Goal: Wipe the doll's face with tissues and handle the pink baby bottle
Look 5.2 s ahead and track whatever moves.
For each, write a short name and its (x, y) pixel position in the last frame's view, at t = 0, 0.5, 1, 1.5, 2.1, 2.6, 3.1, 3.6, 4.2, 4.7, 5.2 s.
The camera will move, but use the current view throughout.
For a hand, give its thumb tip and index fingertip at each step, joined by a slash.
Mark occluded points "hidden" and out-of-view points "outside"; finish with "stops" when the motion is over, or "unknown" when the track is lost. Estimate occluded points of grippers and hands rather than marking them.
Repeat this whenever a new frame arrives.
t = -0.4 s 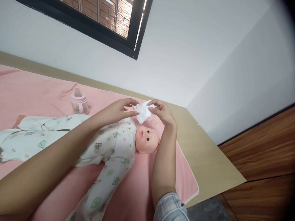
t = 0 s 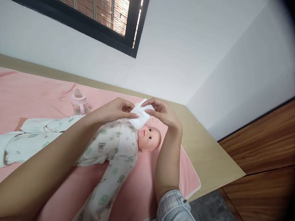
white tissue: (141, 114) (140, 112) (139, 111) (137, 116) (139, 132) (138, 130) (139, 128) (143, 125) (143, 126) (145, 129) (145, 126)
left hand: (139, 117)/(136, 117) (141, 116)/(140, 116) (143, 114)/(144, 112) (142, 117)/(135, 118) (140, 133)/(134, 130) (138, 132)/(133, 129) (139, 129)/(134, 129) (140, 127)/(141, 128) (142, 128)/(140, 130) (144, 132)/(142, 132) (145, 128)/(142, 131)
right hand: (145, 111)/(143, 107) (145, 106)/(143, 105) (141, 109)/(141, 108) (154, 109)/(151, 106) (147, 118)/(146, 117) stops

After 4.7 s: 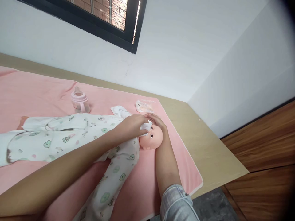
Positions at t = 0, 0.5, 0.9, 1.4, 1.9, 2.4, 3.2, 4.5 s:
white tissue: (146, 126) (146, 124) (144, 121) (142, 123) (141, 127) (139, 129) (139, 129) (139, 125)
left hand: (145, 130)/(143, 130) (146, 126)/(143, 129) (143, 124)/(144, 125) (141, 127)/(149, 115) (141, 129)/(145, 126) (140, 130)/(146, 130) (142, 130)/(144, 131) (138, 125)/(144, 120)

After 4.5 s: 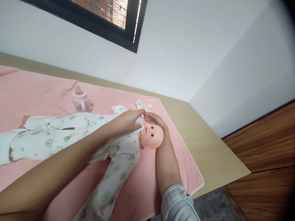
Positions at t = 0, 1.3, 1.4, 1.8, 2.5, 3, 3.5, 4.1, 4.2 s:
white tissue: (139, 125) (144, 125) (144, 125) (144, 124) (131, 113) (130, 109) (144, 107) (149, 101) (146, 100)
left hand: (138, 125)/(145, 119) (145, 127)/(150, 124) (145, 128)/(151, 124) (145, 126)/(149, 120) (133, 117)/(135, 105) (128, 112)/(131, 98) (130, 106)/(126, 91) (75, 69)/(72, 73) (71, 69)/(67, 73)

